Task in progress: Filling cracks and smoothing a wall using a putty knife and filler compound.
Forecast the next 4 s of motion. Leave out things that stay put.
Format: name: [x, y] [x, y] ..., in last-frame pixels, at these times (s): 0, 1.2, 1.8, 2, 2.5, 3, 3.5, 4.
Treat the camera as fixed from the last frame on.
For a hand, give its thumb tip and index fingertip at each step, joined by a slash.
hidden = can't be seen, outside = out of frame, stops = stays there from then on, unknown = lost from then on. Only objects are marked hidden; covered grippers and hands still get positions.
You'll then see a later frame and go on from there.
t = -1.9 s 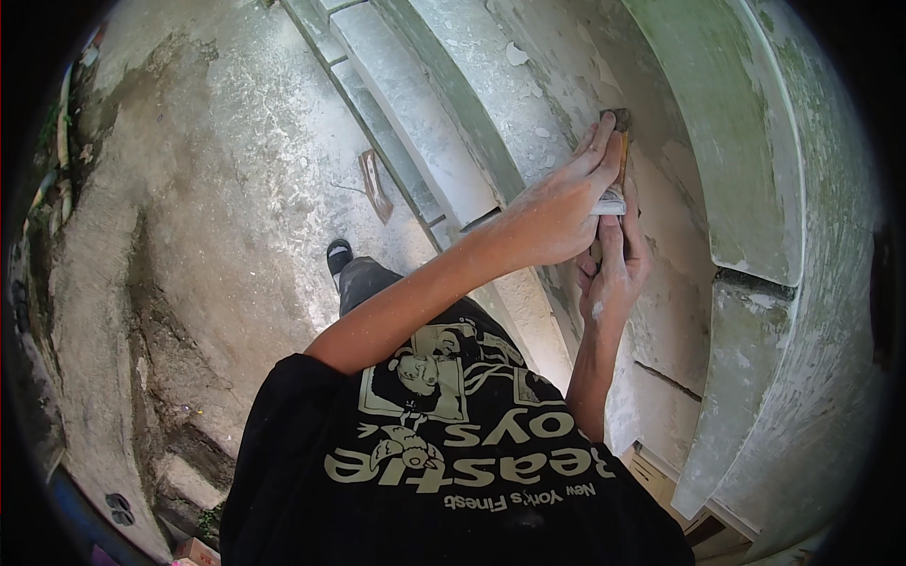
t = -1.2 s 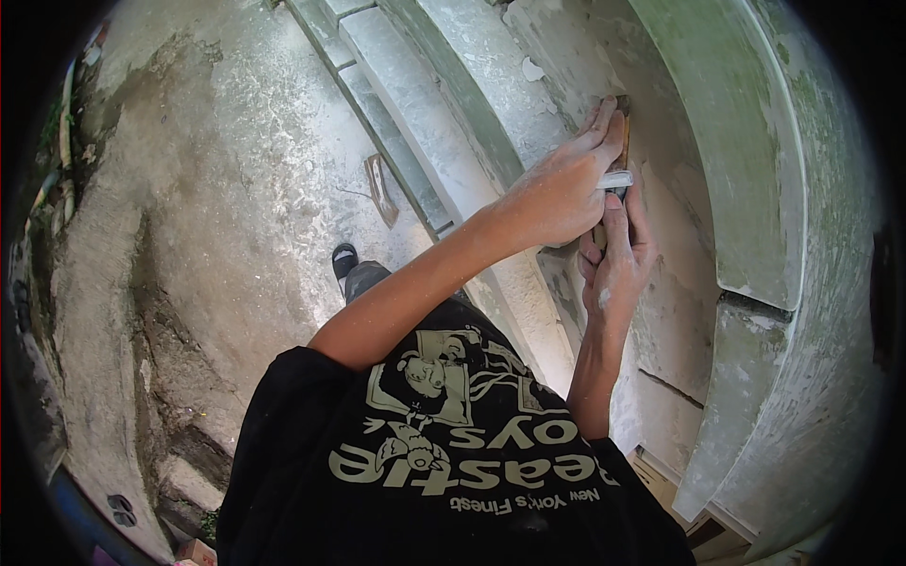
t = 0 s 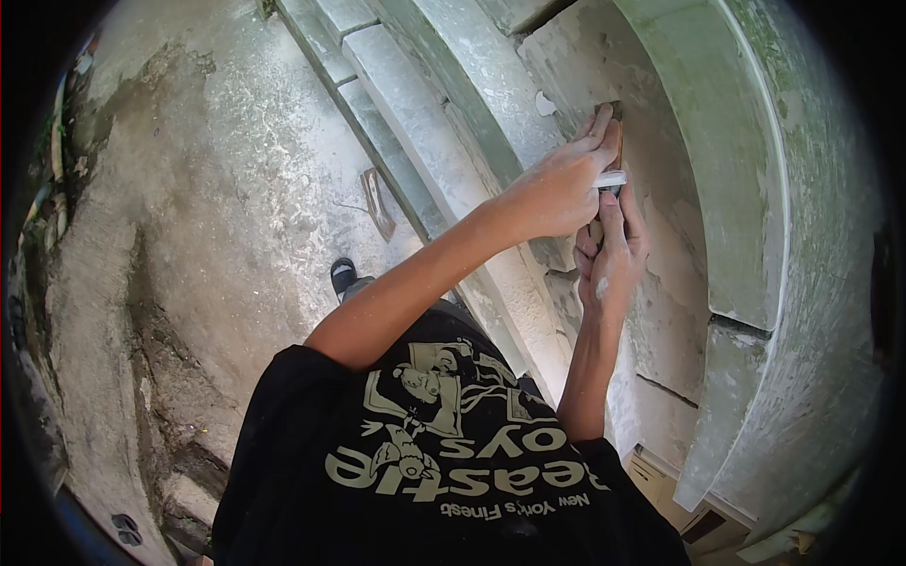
putty knife with black and yellow handle: [613, 171] [565, 293] [623, 290] [621, 288] [624, 279] [628, 279] [628, 266] [629, 257]
folded white sandpaper: [610, 180] [533, 284] [618, 296] [616, 296] [619, 286] [624, 283] [624, 269] [627, 264]
left hand: [598, 187]/[616, 129] [529, 284]/[556, 250] [605, 301]/[631, 250] [604, 300]/[632, 250] [609, 292]/[633, 239] [614, 288]/[638, 236] [613, 273]/[634, 224] [612, 270]/[637, 213]
right hand: [609, 201]/[612, 173] [558, 326]/[571, 283] [608, 311]/[619, 278] [610, 307]/[621, 275] [613, 301]/[624, 269] [617, 306]/[624, 272] [618, 291]/[626, 257] [620, 288]/[627, 251]

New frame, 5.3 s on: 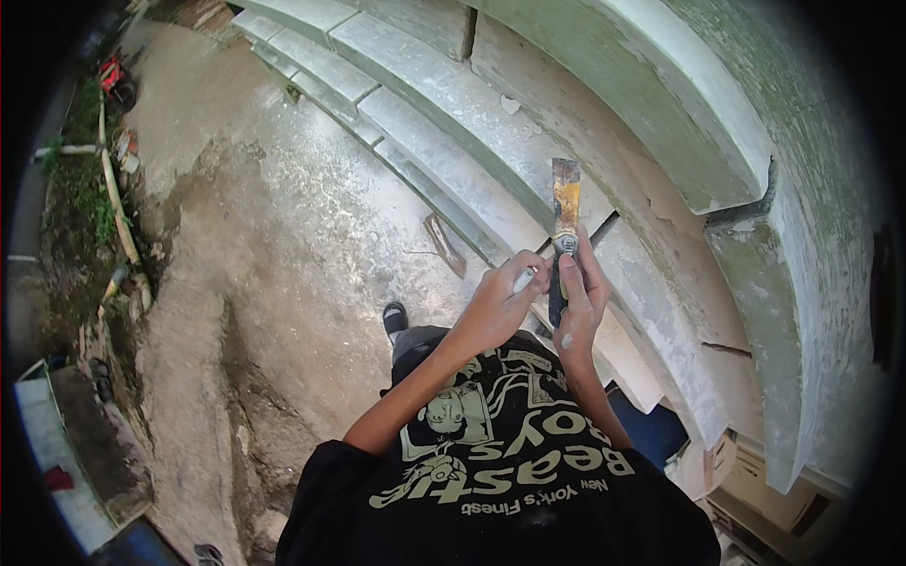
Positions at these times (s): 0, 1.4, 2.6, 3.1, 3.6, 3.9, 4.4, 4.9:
putty knife with black and yellow handle: [565, 238] [542, 147] [566, 138] [552, 140] [549, 136] [551, 139] [572, 155] [582, 161]
folded white sandpaper: [524, 279] [484, 127] [515, 122] [501, 122] [493, 118] [494, 121] [522, 136] [538, 146]
left hand: [536, 275]/[541, 271] [508, 152]/[519, 150] [530, 124]/[528, 125] [530, 136]/[530, 135] [520, 130]/[523, 130] [524, 137]/[530, 137] [535, 143]/[535, 141] [549, 154]/[554, 151]
right hand: [559, 259]/[565, 223] [580, 147]/[605, 156] [606, 148]/[629, 159] [590, 148]/[615, 159] [587, 145]/[609, 152] [590, 151]/[616, 158] [608, 170]/[630, 178] [612, 172]/[631, 179]

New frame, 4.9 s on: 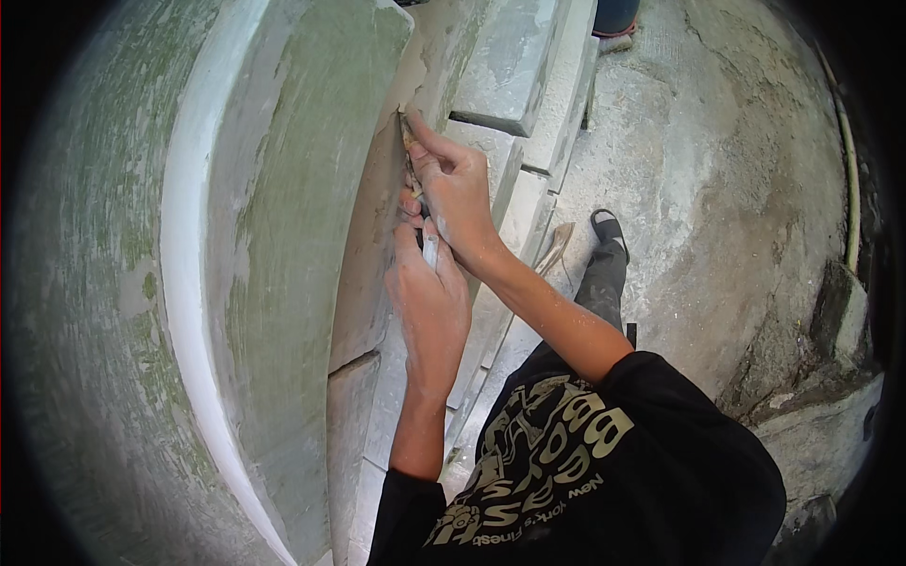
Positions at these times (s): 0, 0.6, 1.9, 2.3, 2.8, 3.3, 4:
putty knife with black and yellow handle: [418, 195] [422, 192] [430, 182] [427, 203] [417, 185] [437, 200] [422, 203]
folded white sandpaper: [430, 250] [434, 248] [438, 242] [435, 268] [427, 243] [432, 254] [418, 263]
left hand: [433, 236]/[424, 229] [439, 231]/[434, 223] [442, 228]/[441, 225] [441, 243]/[434, 245] [436, 225]/[424, 218] [444, 225]/[454, 241] [423, 234]/[417, 222]
right hand: [408, 158]/[399, 133] [414, 151]/[403, 124] [424, 144]/[415, 117] [415, 165]/[405, 133] [410, 143]/[401, 112] [425, 164]/[430, 124] [417, 167]/[411, 129]

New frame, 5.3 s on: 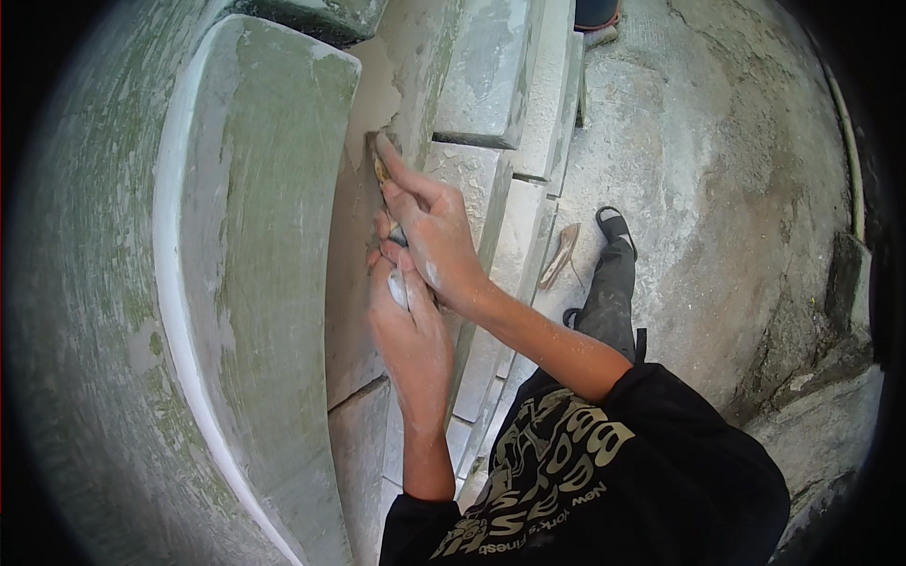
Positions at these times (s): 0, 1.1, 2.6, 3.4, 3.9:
putty knife with black and yellow handle: [395, 226] [402, 211] [426, 279] [642, 238] [673, 134]
folded white sandpaper: [398, 287] [407, 269] [422, 343] [565, 306] [651, 194]
left hand: [404, 256]/[406, 251] [404, 245]/[401, 239] [425, 311]/[432, 295] [571, 288]/[571, 301] [652, 186]/[643, 175]
right hand: [381, 186]/[374, 149] [386, 177]/[381, 137] [411, 267]/[425, 198] [656, 255]/[647, 227] [696, 145]/[662, 120]

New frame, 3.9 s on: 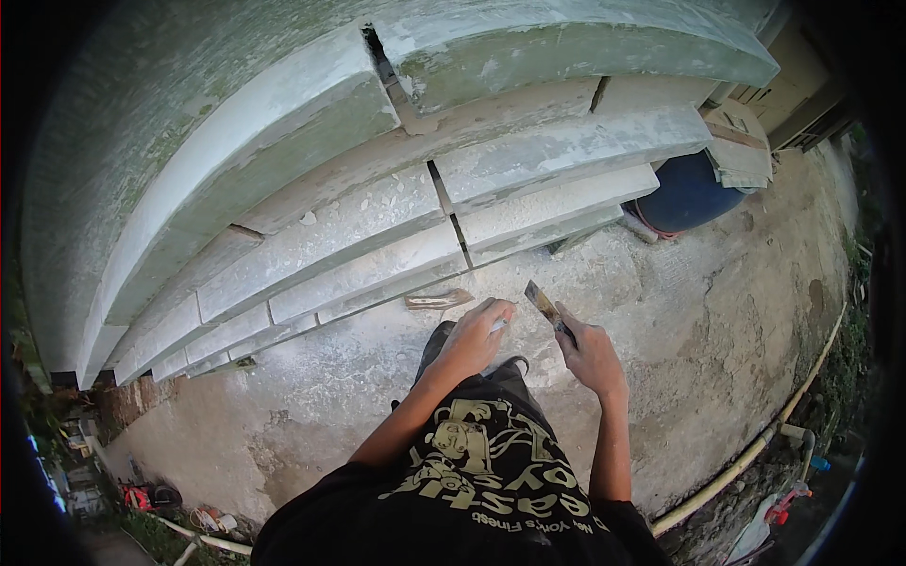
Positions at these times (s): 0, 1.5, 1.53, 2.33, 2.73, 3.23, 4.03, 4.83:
putty knife with black and yellow handle: [555, 318] [593, 211] [594, 211] [551, 118] [535, 113] [516, 115] [508, 124] [507, 125]
folded white sandpaper: [497, 325] [394, 134] [392, 133] [432, 154] [508, 109] [483, 106] [486, 114] [485, 117]
left hand: [503, 323]/[506, 313] [401, 135]/[405, 142] [404, 136]/[407, 144] [435, 144]/[437, 158] [517, 106]/[475, 105] [501, 104]/[454, 107] [499, 113]/[451, 114] [493, 118]/[444, 118]
right hand: [560, 338]/[560, 305] [612, 215]/[578, 203] [612, 215]/[578, 203] [578, 139]/[541, 109] [556, 129]/[524, 101] [533, 119]/[504, 105] [524, 123]/[497, 112] [517, 129]/[490, 118]

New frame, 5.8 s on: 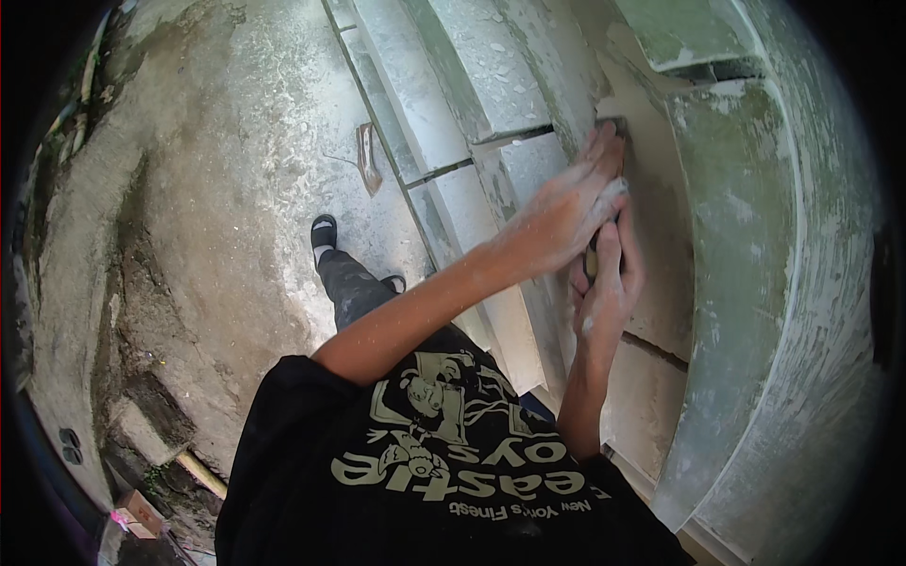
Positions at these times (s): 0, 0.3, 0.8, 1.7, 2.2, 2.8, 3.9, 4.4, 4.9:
putty knife with black and yellow handle: [603, 207] [609, 229] [610, 254] [609, 237] [601, 212] [601, 230] [591, 220] [589, 202] [587, 214]
folded white sandpaper: [614, 190] [614, 213] [621, 242] [617, 216] [614, 193] [613, 210] [600, 194] [605, 186] [601, 198]
left hand: [616, 200]/[612, 140] [615, 230]/[616, 170] [621, 248]/[622, 185] [620, 233]/[617, 170] [616, 214]/[614, 156] [616, 209]/[613, 148] [602, 206]/[594, 155] [604, 198]/[598, 141] [600, 213]/[595, 153]
right hand: [607, 236]/[607, 207] [604, 251]/[608, 223] [608, 269]/[611, 240] [605, 256]/[613, 225] [600, 234]/[609, 206] [604, 230]/[610, 203] [583, 238]/[590, 211] [585, 223]/[591, 198] [582, 238]/[589, 213]

